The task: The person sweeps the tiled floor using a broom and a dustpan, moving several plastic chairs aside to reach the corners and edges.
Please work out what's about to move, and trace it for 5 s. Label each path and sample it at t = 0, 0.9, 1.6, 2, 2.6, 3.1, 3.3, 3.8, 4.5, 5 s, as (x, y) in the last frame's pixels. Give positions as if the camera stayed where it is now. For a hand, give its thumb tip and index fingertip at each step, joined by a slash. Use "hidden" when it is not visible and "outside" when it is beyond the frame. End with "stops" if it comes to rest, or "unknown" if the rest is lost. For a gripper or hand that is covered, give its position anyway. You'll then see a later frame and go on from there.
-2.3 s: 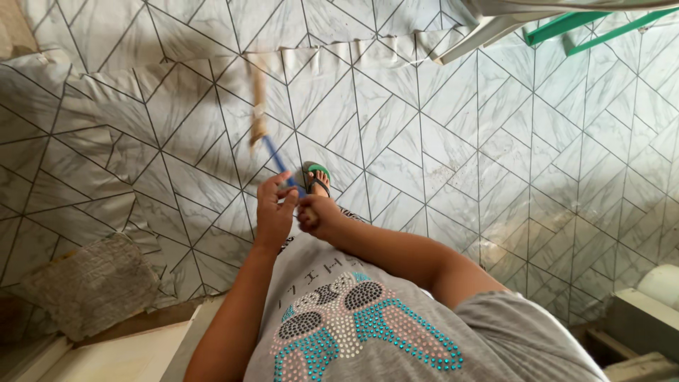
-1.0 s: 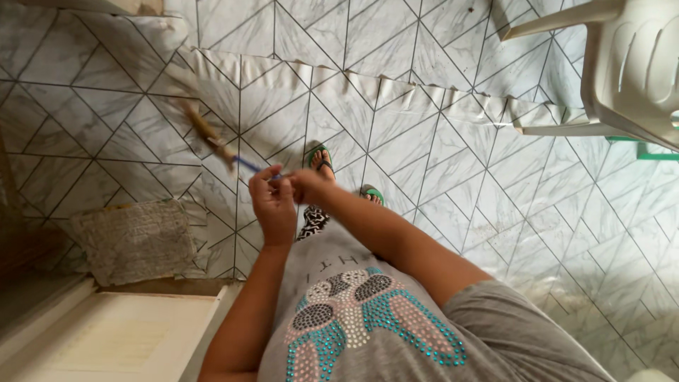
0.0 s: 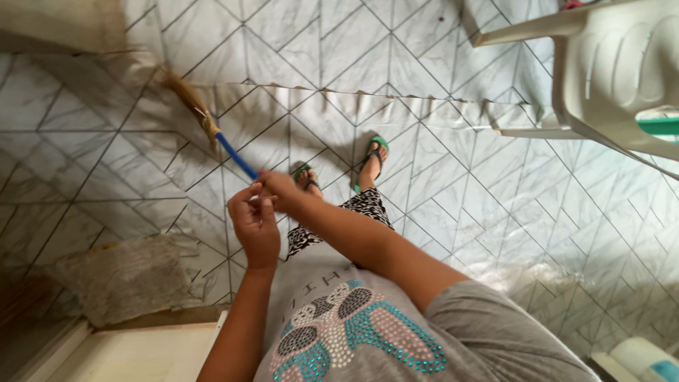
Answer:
grass broom with blue handle: (220, 137) (371, 79) (548, 98) (362, 59) (488, 7) outside outside outside outside outside
left hand: (267, 199)/(259, 188) (404, 136)/(403, 120) (436, 121)/(435, 106) (383, 85)/(372, 68) (346, 20)/outside (299, 22)/(283, 2) (273, 7)/outside outside outside outside
right hand: (256, 183)/(255, 175) (384, 159)/(379, 144) (493, 113)/(494, 115) (388, 123)/(391, 128) (475, 53)/(476, 55) (318, 61)/(313, 70) (264, 62)/(257, 69) outside outside/(406, 3) outside

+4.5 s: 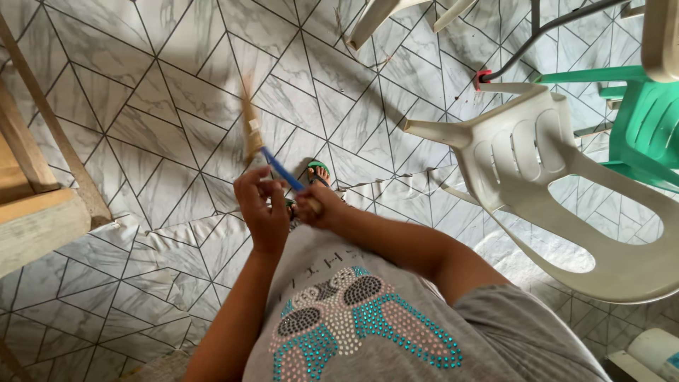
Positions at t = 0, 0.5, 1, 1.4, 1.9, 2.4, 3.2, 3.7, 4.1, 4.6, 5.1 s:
grass broom with blue handle: (264, 152) (424, 124) (253, 128) (127, 170) (307, 35) (64, 89) outside outside outside outside outside
left hand: (275, 183)/(267, 169) (240, 211)/(234, 203) (184, 180)/(176, 175) (107, 158)/(101, 152) (87, 141)/(85, 135) (36, 63)/(28, 56) outside outside outside outside outside
right hand: (300, 193)/(305, 198) (414, 135)/(418, 138) (297, 143)/(301, 148) (191, 159)/(193, 159) (297, 89)/(299, 91) (130, 116)/(132, 121) (281, 7)/(291, 5) (326, 15)/(327, 16) (241, 6)/(238, 14) (221, 10)/(214, 5) outside

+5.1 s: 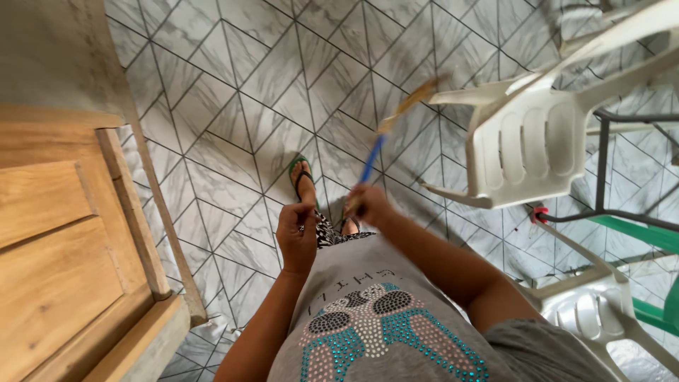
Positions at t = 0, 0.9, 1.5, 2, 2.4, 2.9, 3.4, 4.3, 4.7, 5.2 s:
grass broom with blue handle: (381, 137) (430, 92) (248, 48) (524, 34) outside (489, 7) outside outside outside (511, 23)
left hand: (312, 211)/(310, 208) (242, 137)/(239, 132) (272, 75)/(270, 69) outside outside outside outside outside outside (489, 56)/(519, 81)
right hand: (354, 188)/(353, 192) (403, 126)/(400, 128) (277, 92)/(276, 96) (461, 68)/(461, 68) (334, 34)/(331, 38) (473, 41)/(474, 39) outside (509, 37)/(509, 40) (455, 76)/(461, 73) (427, 78)/(438, 80)

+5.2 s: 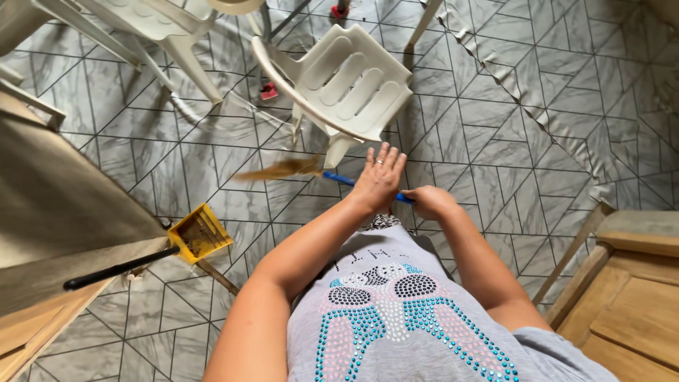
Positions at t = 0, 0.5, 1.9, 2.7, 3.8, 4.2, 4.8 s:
grass broom with blue handle: (327, 175) (385, 173) (402, 180) (333, 77) (270, 71) (247, 68) (253, 43)
white plastic chair: (345, 90) (345, 89) (350, 251) stops
left hand: (398, 183)/(401, 152) (380, 156)/(372, 153) (423, 206)/(422, 223) (430, 112)/(411, 115) (407, 106)/(392, 116) (398, 110)/(382, 120) (400, 117)/(386, 126)
right hand: (415, 204)/(401, 195) (426, 173)/(420, 173) (459, 163)/(452, 166) (406, 86)/(402, 91) (344, 80)/(331, 78) (322, 78)/(308, 77) (331, 65)/(319, 61)

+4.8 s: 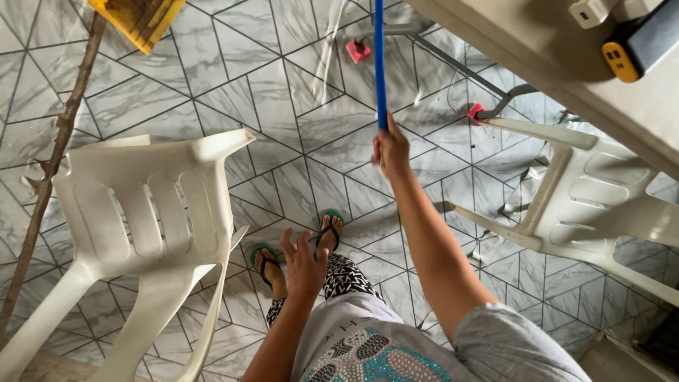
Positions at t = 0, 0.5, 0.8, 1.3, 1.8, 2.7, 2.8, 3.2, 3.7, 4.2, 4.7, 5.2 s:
grass broom with blue handle: (379, 16) (362, 48) (350, 84) (347, 55) (315, 70) (384, 203) (428, 192) (379, 220) (454, 215) (324, 255) (463, 179) (493, 108)
left hand: (324, 251)/(308, 235) (325, 249)/(311, 232) (324, 254)/(312, 238) (330, 244)/(316, 225) (331, 253)/(317, 234) (356, 288)/(350, 264) (352, 293)/(349, 269) (337, 330)/(338, 306) (328, 337)/(330, 312) (352, 330)/(353, 306) (419, 309)/(417, 285) (432, 285)/(428, 265)
right hand: (381, 136)/(385, 118) (378, 136)/(375, 126) (368, 198)/(369, 180) (376, 187)/(372, 170) (354, 178)/(342, 182) (411, 258)/(407, 251) (425, 249)/(424, 237) (378, 330)/(380, 307) (411, 284)/(416, 274) (361, 308)/(361, 296) (453, 281)/(457, 264) (468, 198)/(473, 181)

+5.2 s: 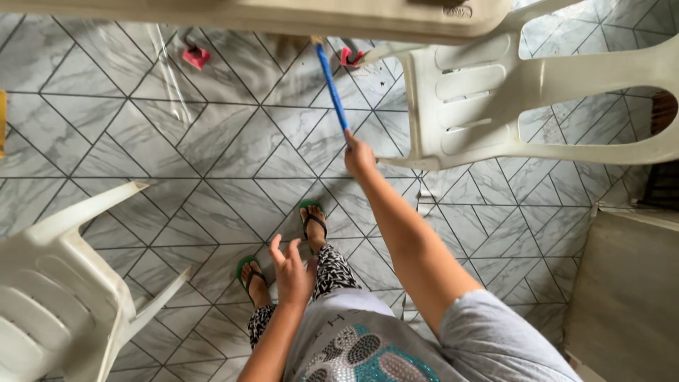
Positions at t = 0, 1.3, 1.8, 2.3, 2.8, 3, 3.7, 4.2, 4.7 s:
grass broom with blue handle: (319, 48) (375, 125) (311, 71) (320, 47) (322, 49) (296, 67) (358, 115) (325, 136) (277, 74)
left hand: (313, 254)/(298, 238) (331, 256)/(316, 235) (329, 258)/(315, 236) (323, 252)/(309, 233) (322, 243)/(308, 224) (328, 247)/(315, 228) (335, 258)/(322, 236) (320, 264)/(303, 242) (286, 283)/(264, 270)
right hand: (350, 147)/(346, 129) (390, 228)/(386, 206) (345, 198)/(341, 174) (345, 146)/(341, 125) (345, 147)/(342, 126) (340, 182)/(339, 160) (385, 194)/(380, 177) (340, 255)/(344, 226) (313, 141)/(311, 126)

